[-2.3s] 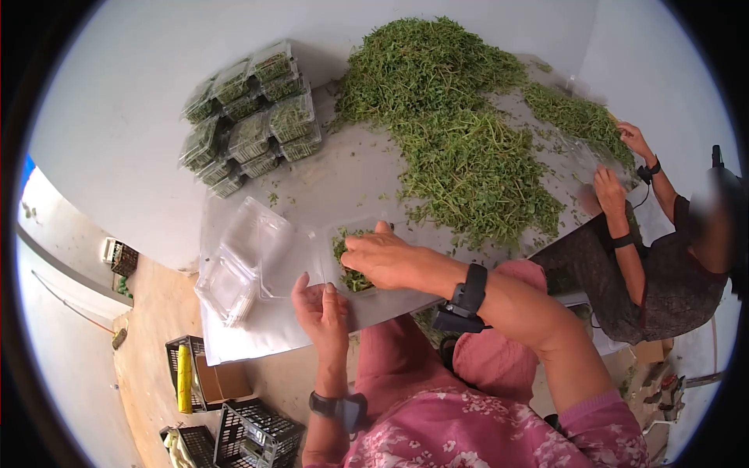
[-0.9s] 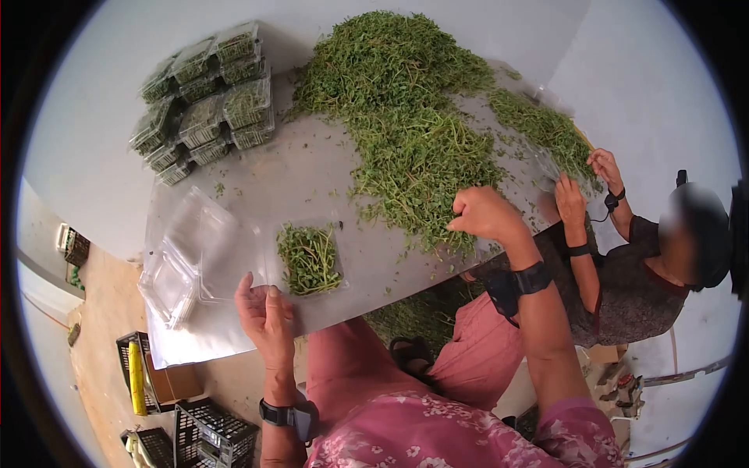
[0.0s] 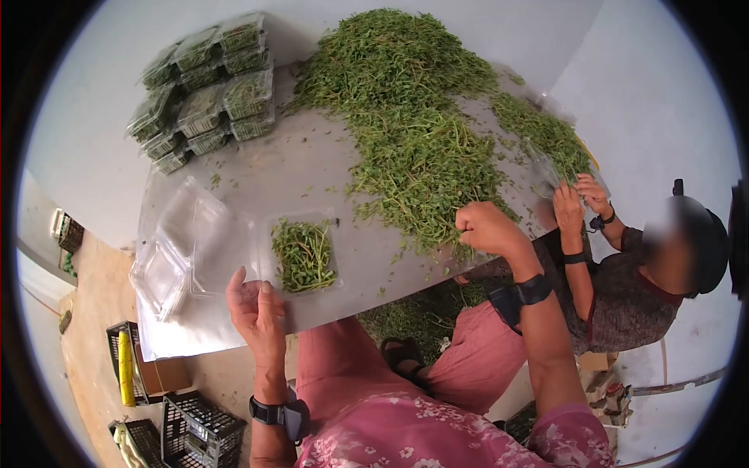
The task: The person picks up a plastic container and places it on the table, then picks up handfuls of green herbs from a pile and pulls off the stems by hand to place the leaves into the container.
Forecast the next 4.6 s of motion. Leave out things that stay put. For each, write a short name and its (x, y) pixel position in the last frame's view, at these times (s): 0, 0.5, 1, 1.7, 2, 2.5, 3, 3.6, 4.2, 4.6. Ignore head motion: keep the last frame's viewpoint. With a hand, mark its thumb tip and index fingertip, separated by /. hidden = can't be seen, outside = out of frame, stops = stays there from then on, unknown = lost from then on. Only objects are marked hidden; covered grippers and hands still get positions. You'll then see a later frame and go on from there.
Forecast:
bunch of green herbs: hidden (464, 195) (451, 223) (415, 186) (401, 186) (449, 167) (431, 207) (425, 188) (442, 207) (436, 210)
right hand: (463, 235)/(469, 225) (469, 203)/(474, 201) (445, 233)/(445, 217) (425, 197)/(427, 190) (420, 193)/(415, 190) (435, 177)/(444, 183) (425, 216)/(438, 207) (440, 198)/(446, 195) (446, 218)/(444, 210) (448, 217)/(452, 214)

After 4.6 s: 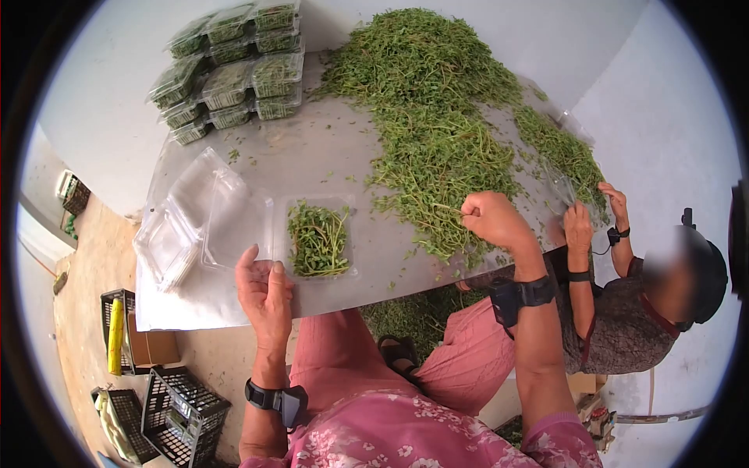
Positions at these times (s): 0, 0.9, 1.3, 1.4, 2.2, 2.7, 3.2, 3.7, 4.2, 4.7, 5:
bunch of green herbs: (454, 212) (462, 209) (445, 236) (443, 237) (434, 178) (321, 224) (303, 230) (317, 241) (312, 243) hidden hidden
right hand: (465, 220)/(469, 217) (462, 217)/(465, 205) (444, 248)/(452, 234) (444, 249)/(451, 236) (436, 192)/(434, 189) (337, 222)/(339, 212) (322, 249)/(312, 247) (348, 246)/(341, 255) (330, 248)/(324, 251) (388, 213)/(376, 203) (375, 227)/(369, 221)

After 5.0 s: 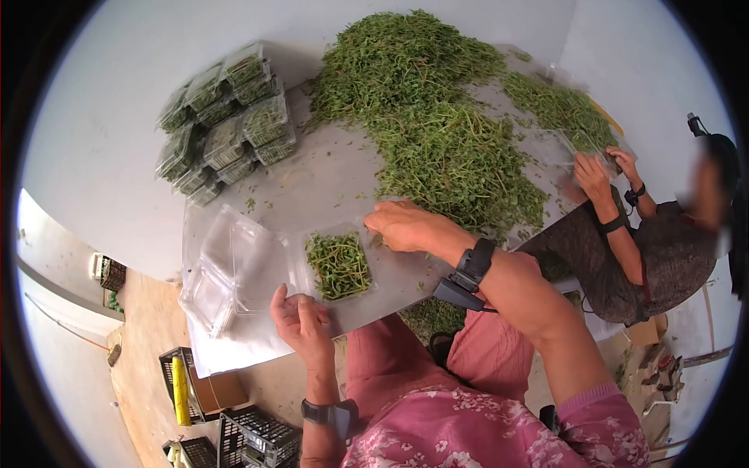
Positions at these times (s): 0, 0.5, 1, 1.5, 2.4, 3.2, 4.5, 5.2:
bunch of green herbs: hidden hidden hidden hidden hidden (443, 190) (419, 179) (324, 253)
right hand: (390, 236)/(383, 232) (378, 215)/(377, 211) (376, 233)/(367, 215) (451, 274)/(446, 263) (491, 229)/(476, 221) (438, 203)/(441, 178) (421, 171)/(419, 168) (354, 237)/(350, 217)

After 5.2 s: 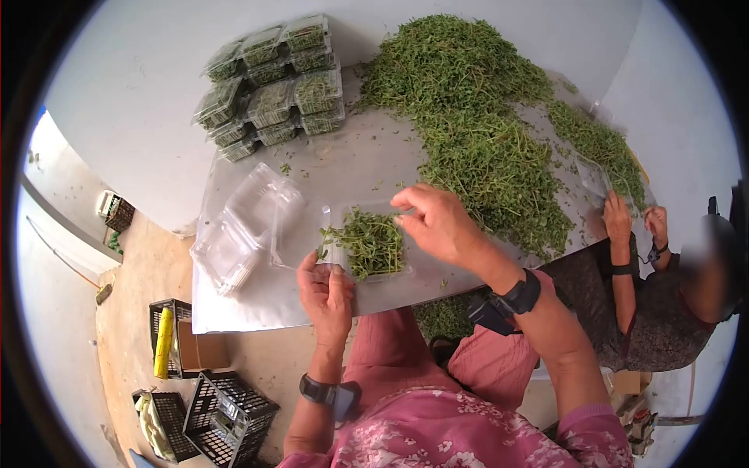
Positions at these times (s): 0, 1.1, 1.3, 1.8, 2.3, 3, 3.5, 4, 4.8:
small leafy herb sprig: (323, 250) (323, 250) (323, 250) (323, 250) (351, 248) hidden hidden hidden hidden
right hand: (399, 221)/(398, 201) (382, 215)/(381, 209) (396, 234)/(391, 229) (389, 245)/(393, 246) (360, 240)/(356, 240) (368, 270)/(368, 268) (382, 251)/(378, 247) (389, 261)/(391, 266) (527, 209)/(515, 176)

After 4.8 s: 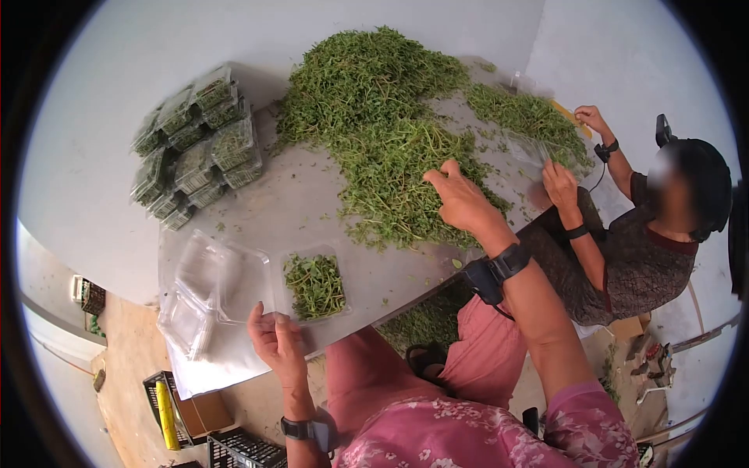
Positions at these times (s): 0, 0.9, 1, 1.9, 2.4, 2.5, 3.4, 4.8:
bunch of green herbs: hidden (427, 167) (419, 173) (392, 212) (389, 202) (388, 213) (381, 219) (309, 233)
left hand: (280, 316)/(263, 304) (281, 315)/(263, 303) (281, 315)/(264, 303) (281, 316)/(264, 303) (276, 317)/(261, 304) (273, 319)/(258, 307) (266, 325)/(248, 315) (302, 273)/(295, 259)
right hand: (452, 206)/(431, 177) (419, 177)/(422, 159) (412, 183)/(415, 165) (389, 219)/(401, 210) (392, 208)/(405, 207) (391, 219)/(401, 212) (397, 226)/(395, 222) (321, 231)/(314, 228)

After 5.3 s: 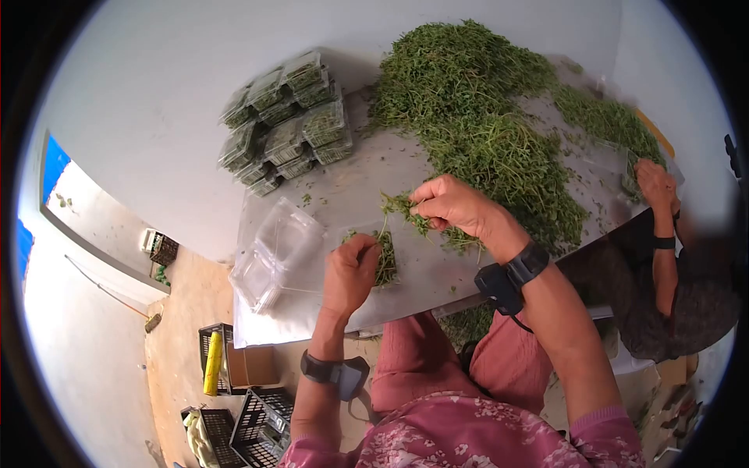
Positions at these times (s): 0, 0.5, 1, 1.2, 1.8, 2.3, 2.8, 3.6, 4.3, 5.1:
bunch of green herbs: (406, 211) (395, 205) (368, 253) (368, 253) hidden hidden hidden hidden hidden hidden
bunch of green herbs: hidden hidden hidden hidden (439, 177) (469, 209) (464, 194) (466, 236) (445, 234) (414, 193)
thin herb stem: (383, 226) (336, 234) hidden hidden hidden hidden hidden hidden hidden hidden
left hand: (378, 248)/(375, 247) (336, 254)/(335, 257) (345, 265)/(341, 260) (357, 261)/(352, 252) (388, 253)/(377, 259) (383, 268)/(381, 266) (381, 272)/(378, 261) (382, 270)/(376, 263) (366, 283)/(360, 268) (395, 297)/(379, 270)
right hand: (414, 212)/(407, 206) (403, 208)/(396, 204) (388, 232)/(393, 235) (403, 212)/(405, 211) (440, 178)/(441, 179) (472, 212)/(490, 213) (468, 196)/(468, 194) (483, 235)/(471, 231) (463, 236)/(447, 225) (418, 191)/(422, 193)

